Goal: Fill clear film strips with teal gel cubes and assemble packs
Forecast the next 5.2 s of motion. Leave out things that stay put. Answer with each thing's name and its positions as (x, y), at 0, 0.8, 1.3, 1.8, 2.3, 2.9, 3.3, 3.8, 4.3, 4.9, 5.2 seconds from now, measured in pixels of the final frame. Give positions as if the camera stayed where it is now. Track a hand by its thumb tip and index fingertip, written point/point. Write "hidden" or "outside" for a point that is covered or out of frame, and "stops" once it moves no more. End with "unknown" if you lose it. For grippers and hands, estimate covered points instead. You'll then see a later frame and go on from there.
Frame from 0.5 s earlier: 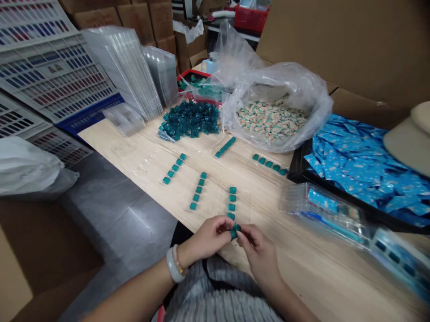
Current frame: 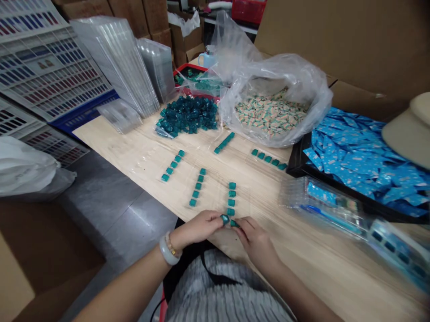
teal gel cube: (225, 219) (181, 179) (156, 147) (159, 147) stops
teal gel cube: (234, 224) (204, 219) hidden hidden hidden hidden hidden hidden hidden hidden hidden
teal gel cube: hidden hidden hidden hidden hidden (172, 134) (157, 140) (158, 138) (160, 136) hidden hidden
teal gel cube: hidden hidden hidden hidden hidden hidden (162, 141) (167, 132) (179, 131) (189, 131) (189, 129)
left hand: (226, 221)/(228, 232) (181, 179)/(182, 183) (151, 167)/(152, 160) (151, 165)/(154, 157) (166, 125)/(167, 125) (169, 134)/(174, 133) (153, 141)/(157, 139) (160, 126)/(160, 128) (158, 134)/(159, 137) (182, 128)/(182, 130) (185, 124)/(187, 126)
right hand: (236, 227)/(231, 226) (178, 177)/(173, 174) (154, 145)/(150, 147) (159, 143)/(153, 141) (177, 132)/(174, 131) (176, 136)/(173, 129) (155, 134)/(160, 136) (168, 129)/(173, 130) (169, 130)/(169, 132) (191, 131)/(188, 130) (190, 128)/(190, 127)

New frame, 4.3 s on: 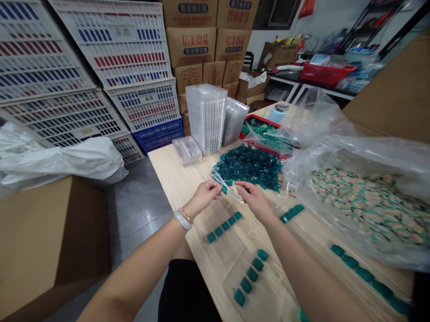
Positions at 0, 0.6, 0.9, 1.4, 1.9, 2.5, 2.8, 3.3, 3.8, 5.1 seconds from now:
teal gel cube: (224, 190) hidden hidden hidden (205, 187) (215, 192) (216, 192) (221, 199) (215, 200) (203, 201)
teal gel cube: (244, 190) (252, 189) (255, 188) hidden hidden hidden hidden hidden hidden hidden
left hand: (223, 188)/(223, 190) (246, 185)/(245, 187) (251, 181)/(252, 183) (247, 186)/(247, 188) (204, 188)/(209, 184) (211, 196)/(217, 191) (213, 197)/(216, 197) (220, 203)/(226, 199) (217, 206)/(220, 197) (199, 210)/(199, 206)
right hand: (236, 188)/(233, 187) (255, 191)/(251, 187) (256, 189)/(255, 186) (247, 190)/(241, 190) (261, 191)/(257, 190) (218, 198)/(213, 199) (216, 196)/(213, 198) (221, 192)/(220, 192) (217, 199)/(220, 196) (204, 200)/(201, 202)

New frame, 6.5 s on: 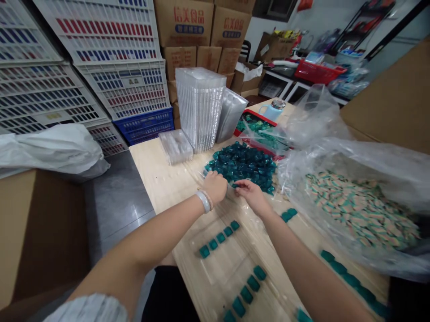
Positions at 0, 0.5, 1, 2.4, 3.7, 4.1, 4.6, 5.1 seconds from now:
teal gel cube: (234, 185) (240, 189) hidden (218, 192) (184, 208) (185, 214) (179, 220) (187, 205)
left hand: (224, 185)/(222, 188) (236, 185)/(240, 184) (235, 185)/(237, 188) (190, 190)/(195, 192) (175, 209)/(176, 208) (169, 224)/(175, 210) (171, 228)/(175, 209) (185, 219)/(188, 219)
right hand: (236, 188)/(234, 184) (245, 192)/(244, 185) (248, 189)/(245, 185) (214, 197)/(214, 193) (182, 212)/(178, 203) (181, 218)/(178, 216) (178, 225)/(171, 220) (217, 216)/(213, 212)

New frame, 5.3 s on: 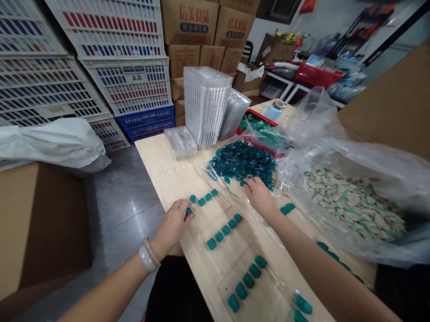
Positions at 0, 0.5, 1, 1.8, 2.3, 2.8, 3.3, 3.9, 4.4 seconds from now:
teal gel cube: (193, 199) (193, 199) (194, 202) (197, 207) hidden hidden hidden (196, 207) (196, 207)
teal gel cube: (243, 182) (244, 187) (201, 202) (200, 199) (200, 198) (206, 198) (197, 229) (192, 210) (192, 210)
teal gel cube: (188, 212) (190, 212) (186, 209) (188, 221) (189, 220) (194, 207) (179, 219) (176, 201) (187, 162)
left hand: (192, 212)/(194, 205) (191, 200)/(197, 200) (184, 208)/(192, 204) (188, 219)/(196, 218) (188, 216)/(196, 212) (200, 206)/(202, 201) (183, 221)/(192, 230) (182, 201)/(182, 203) (183, 182)/(187, 175)
right hand: (243, 186)/(240, 183) (245, 189)/(243, 187) (206, 201)/(203, 199) (199, 206)/(192, 207) (199, 197)/(195, 197) (208, 203)/(201, 192) (198, 232)/(192, 226) (190, 205)/(185, 197) (193, 163)/(191, 162)

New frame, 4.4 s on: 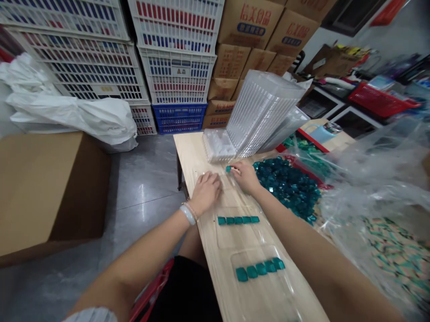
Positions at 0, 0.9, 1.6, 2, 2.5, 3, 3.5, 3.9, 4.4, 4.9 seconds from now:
teal gel cube: (228, 169) hidden hidden (229, 185) stops
teal gel cube: hidden hidden (265, 173) (226, 166) (223, 183) stops
teal gel cube: hidden hidden hidden (256, 187) (254, 186) (249, 182) (231, 184) (240, 194) (216, 174) (216, 181)
left hand: (221, 189)/(226, 183) (231, 180)/(233, 181) (264, 176)/(267, 176) (234, 170)/(230, 171) (227, 187)/(226, 183) (232, 183)/(232, 176) (232, 185)/(231, 182) (240, 192)/(242, 190) (220, 180)/(222, 175) (218, 187)/(221, 185)
right hand: (232, 171)/(229, 169) (259, 174)/(256, 171) (265, 176)/(264, 177) (257, 189)/(252, 184) (257, 189)/(251, 185) (250, 183)/(250, 180) (231, 188)/(231, 185) (244, 195)/(240, 192) (264, 180)/(260, 175) (265, 186)/(259, 180)

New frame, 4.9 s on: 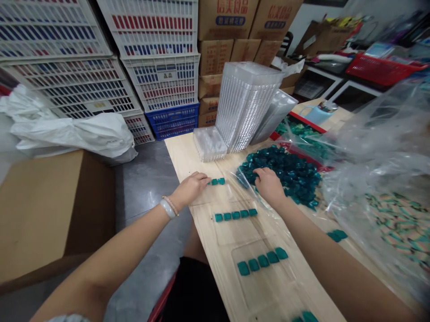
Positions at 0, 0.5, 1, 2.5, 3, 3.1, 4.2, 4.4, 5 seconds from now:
teal gel cube: (206, 179) (206, 187) hidden (213, 185) stops
teal gel cube: hidden (260, 172) (208, 180) hidden (206, 185) stops
teal gel cube: hidden hidden hidden (260, 190) (284, 187) (284, 188) (288, 196) (281, 188) (263, 187)
left hand: (209, 185)/(213, 183) (212, 189)/(215, 174) (204, 181)/(207, 176) (208, 188)/(211, 186) (285, 186)/(281, 192) (290, 189)/(282, 189) (292, 194)/(289, 190) (281, 187)/(282, 182) (264, 186)/(264, 181)
right hand: (258, 177)/(253, 172) (257, 173)/(256, 170) (209, 182)/(205, 178) (264, 193)/(260, 191) (280, 190)/(283, 187) (283, 191)/(285, 188) (288, 192)/(290, 191) (287, 190)/(287, 188) (260, 192)/(255, 183)

